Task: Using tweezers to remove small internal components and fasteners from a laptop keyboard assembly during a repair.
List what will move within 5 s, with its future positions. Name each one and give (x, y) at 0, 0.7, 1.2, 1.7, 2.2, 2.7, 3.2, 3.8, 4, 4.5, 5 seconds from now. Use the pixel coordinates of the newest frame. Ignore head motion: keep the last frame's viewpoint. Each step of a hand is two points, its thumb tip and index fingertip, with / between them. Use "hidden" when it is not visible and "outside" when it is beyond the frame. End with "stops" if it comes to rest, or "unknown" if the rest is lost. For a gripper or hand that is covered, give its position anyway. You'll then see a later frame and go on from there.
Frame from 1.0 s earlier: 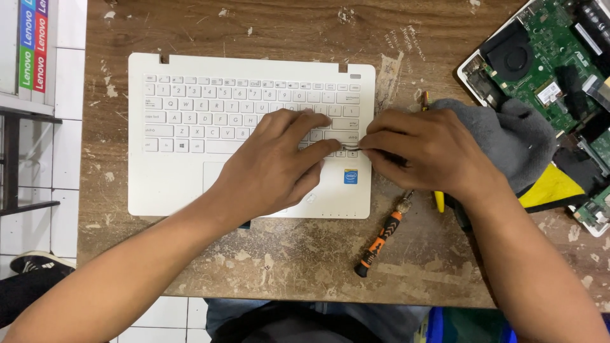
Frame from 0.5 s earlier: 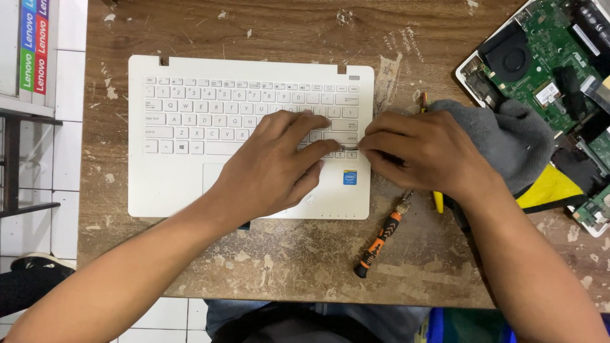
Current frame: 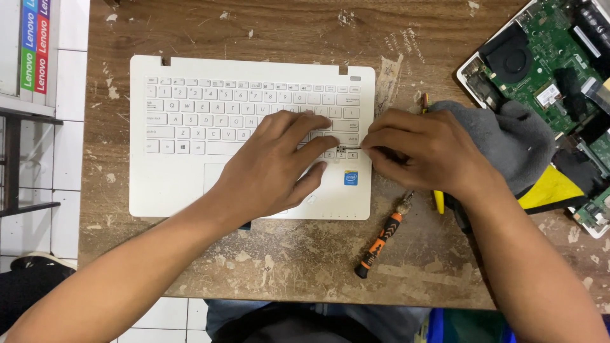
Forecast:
black curved tweezers: (376, 151) (375, 160) (375, 160) (376, 157) (375, 154) (376, 163) (374, 160) (371, 160) (380, 143) (380, 133) (376, 133)
small white keycap: (340, 144) (342, 161) (342, 162) (333, 162) (329, 160) (333, 168) (333, 168) (329, 163) (323, 154) (336, 140) (346, 140)
left hand: (323, 161)/(335, 142) (328, 167)/(335, 156) (328, 169)/(335, 157) (333, 169)/(333, 160) (329, 166)/(328, 161) (329, 173)/(331, 166) (331, 173)/(331, 167) (325, 169)/(328, 164) (321, 156)/(322, 156) (328, 143)/(334, 144) (340, 138)/(346, 140)
right hand: (365, 146)/(367, 145) (359, 160)/(359, 158) (358, 159)/(357, 155) (352, 159)/(352, 157) (354, 156)/(352, 149) (361, 169)/(356, 165) (359, 167)/(356, 163) (351, 166)/(348, 161) (360, 144)/(353, 130) (373, 123)/(368, 101) (352, 143)/(349, 134)

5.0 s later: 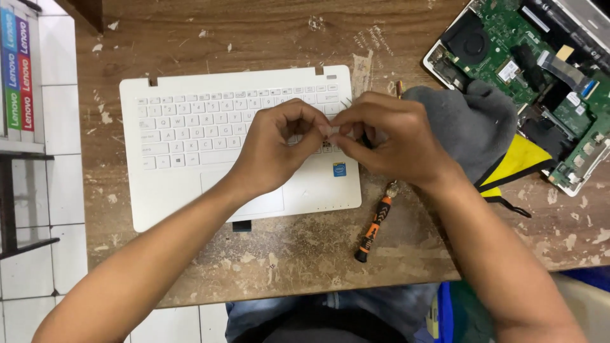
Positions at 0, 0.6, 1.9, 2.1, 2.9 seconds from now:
black curved tweezers: (356, 122) (358, 127) (364, 144) (358, 131) (369, 115)
small white keycap: (330, 131) hidden hidden (340, 164) (334, 147)
left hand: (325, 132)/(330, 133) (321, 127)/(323, 127) (336, 168)/(344, 171) (337, 165)/(343, 165) (333, 150)/(330, 152)
right hand: (336, 135)/(332, 126) (350, 168)/(356, 162) (368, 201)/(367, 194) (347, 162)/(348, 160) (336, 150)/(335, 148)

